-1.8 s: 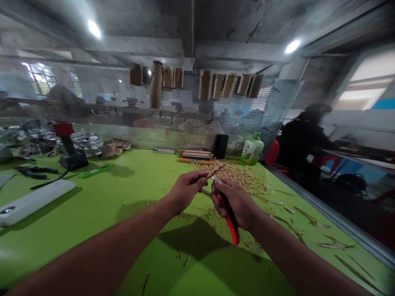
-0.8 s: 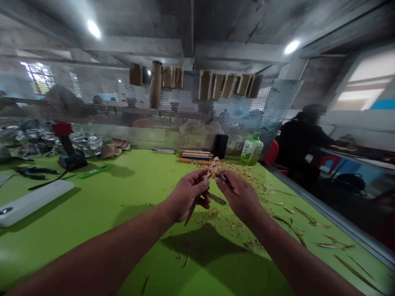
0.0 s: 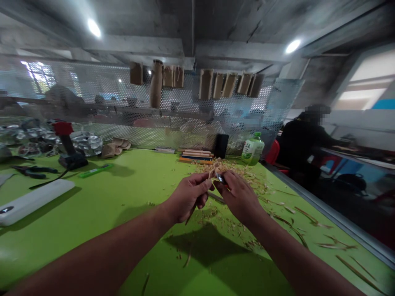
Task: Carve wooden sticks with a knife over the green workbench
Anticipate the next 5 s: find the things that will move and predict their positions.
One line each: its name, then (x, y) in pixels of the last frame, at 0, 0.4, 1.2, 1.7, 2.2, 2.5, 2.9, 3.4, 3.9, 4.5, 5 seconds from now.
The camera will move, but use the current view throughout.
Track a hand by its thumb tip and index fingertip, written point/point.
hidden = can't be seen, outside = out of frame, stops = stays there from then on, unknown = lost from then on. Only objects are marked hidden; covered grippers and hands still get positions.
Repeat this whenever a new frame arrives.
red and black utility knife: (222, 180) (227, 183) (229, 181) (237, 188) (231, 176) (226, 180) (223, 180) (222, 182) (225, 186) (226, 186) (233, 181)
thin carved wooden stick: (206, 184) (206, 182) (210, 178) (218, 186) (213, 171) (210, 171) (209, 172) (209, 171) (213, 172) stops
left hand: (215, 183)/(217, 180) (213, 181)/(215, 176) (213, 182)/(211, 175) (218, 192)/(219, 189) (212, 182)/(214, 184) (211, 183)/(212, 183) (211, 183)/(215, 181) (211, 180)/(212, 181) (214, 183)/(213, 186) (215, 182)/(215, 187) (206, 181)/(210, 177)
right hand: (218, 182)/(216, 182) (221, 182)/(222, 179) (219, 180)/(217, 179) (224, 173)/(227, 180) (225, 176)/(227, 179) (218, 181)/(221, 182) (217, 182)/(217, 179) (215, 184)/(217, 181) (216, 186)/(216, 184) (216, 184)/(216, 182) (220, 179)/(221, 174)

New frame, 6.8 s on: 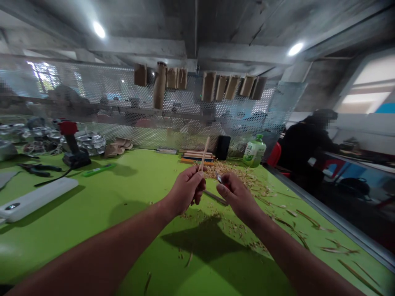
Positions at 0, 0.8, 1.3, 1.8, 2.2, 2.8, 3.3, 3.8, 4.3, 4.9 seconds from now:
red and black utility knife: (223, 181) (218, 186) (219, 185) (220, 185) (221, 184) (236, 176) (224, 183) (241, 171) (222, 183) (226, 180)
thin carved wooden stick: (202, 165) (210, 170) (210, 171) (213, 171) (213, 171) (213, 173) (215, 173) (216, 181) (212, 173) (214, 172)
left hand: (204, 173)/(208, 170) (209, 183)/(210, 189) (212, 183)/(213, 188) (212, 185)/(212, 190) (214, 185)/(212, 191) (213, 185)/(213, 191) (214, 186)/(213, 191) (217, 191)/(221, 192) (212, 185)/(214, 172) (215, 185)/(220, 179)
right hand: (216, 183)/(219, 185) (214, 187)/(211, 188) (215, 187)/(213, 187) (216, 186)/(213, 185) (217, 185)/(215, 186) (229, 174)/(227, 177) (218, 183)/(217, 185) (234, 170)/(237, 178) (216, 186)/(221, 193) (218, 182)/(221, 188)

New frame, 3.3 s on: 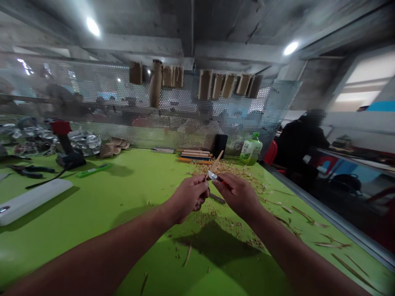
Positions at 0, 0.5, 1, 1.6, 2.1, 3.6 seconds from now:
red and black utility knife: (220, 181) (238, 169) (219, 182) (222, 179) (223, 178) hidden
thin carved wooden stick: (211, 171) (213, 179) (209, 171) (211, 170) (208, 170) hidden
left hand: (211, 184)/(209, 189) (213, 190)/(218, 190) (209, 183)/(211, 171) (212, 184)/(216, 178) (207, 182)/(211, 171) (170, 168)/(172, 170)
right hand: (215, 181)/(214, 183) (231, 168)/(233, 176) (213, 184)/(218, 192) (215, 180)/(217, 186) (218, 179)/(221, 186) unknown

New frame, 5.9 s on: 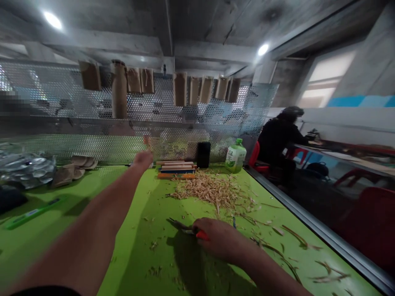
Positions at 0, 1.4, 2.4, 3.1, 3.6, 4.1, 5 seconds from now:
left hand: (156, 158)/(154, 154) (155, 159)/(156, 155) (159, 165)/(157, 161) (150, 162)/(148, 160) (147, 164)/(145, 162) unknown
right hand: (204, 241)/(195, 235) (203, 243)/(195, 238) (201, 247)/(195, 238) stops

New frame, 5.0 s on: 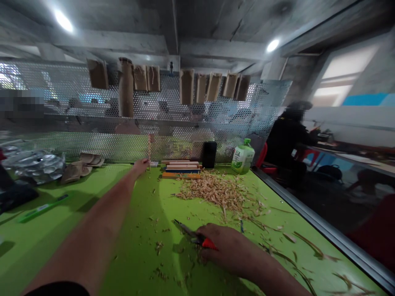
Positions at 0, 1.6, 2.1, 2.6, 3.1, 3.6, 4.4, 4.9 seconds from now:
red and black utility knife: (204, 241) (202, 243) (205, 240) (205, 232) (193, 206) (177, 175) (211, 208) (200, 212)
wooden block with blue and orange sides: (181, 175) hidden (170, 158) (147, 183) (123, 185) (127, 187) (170, 215) (177, 226)
flat grey metal blade: (190, 237) (190, 237) (190, 237) (190, 237) (175, 212) (159, 176) (136, 189) (136, 189)
right hand: (205, 254)/(199, 242) (208, 255)/(199, 245) (215, 252)/(208, 248) (209, 241)/(205, 238) (194, 215)/(192, 214) (175, 176)/(177, 178) (198, 214)/(198, 201) (192, 217)/(195, 211)

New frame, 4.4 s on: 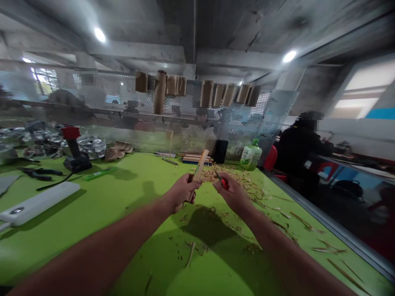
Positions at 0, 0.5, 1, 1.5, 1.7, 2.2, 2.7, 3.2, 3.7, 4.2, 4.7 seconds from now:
red and black utility knife: (223, 182) (214, 185) (221, 185) (216, 200) (218, 195) (217, 187) (208, 193) (208, 183) (211, 193) (226, 180) (215, 189)
wooden block with blue and orange sides: (198, 173) (203, 178) (195, 175) (190, 170) (189, 171) (196, 172) (200, 169) (205, 171) (212, 179) (200, 175) (201, 181)
left hand: (203, 182)/(199, 181) (205, 191)/(205, 184) (199, 184)/(198, 182) (193, 176)/(195, 178) (189, 173)/(195, 173) (202, 181)/(199, 179) (203, 181)/(203, 181) (206, 185)/(208, 183) (211, 193)/(212, 189) (200, 182)/(200, 185) (204, 189)/(205, 186)
right hand: (213, 184)/(213, 178) (209, 186)/(209, 185) (212, 182)/(215, 183) (211, 200)/(210, 188) (211, 189)/(213, 187) (215, 192)/(212, 180) (208, 192)/(203, 186) (208, 186)/(209, 188) (207, 191)/(208, 191) (218, 181)/(221, 180) (214, 191)/(217, 193)

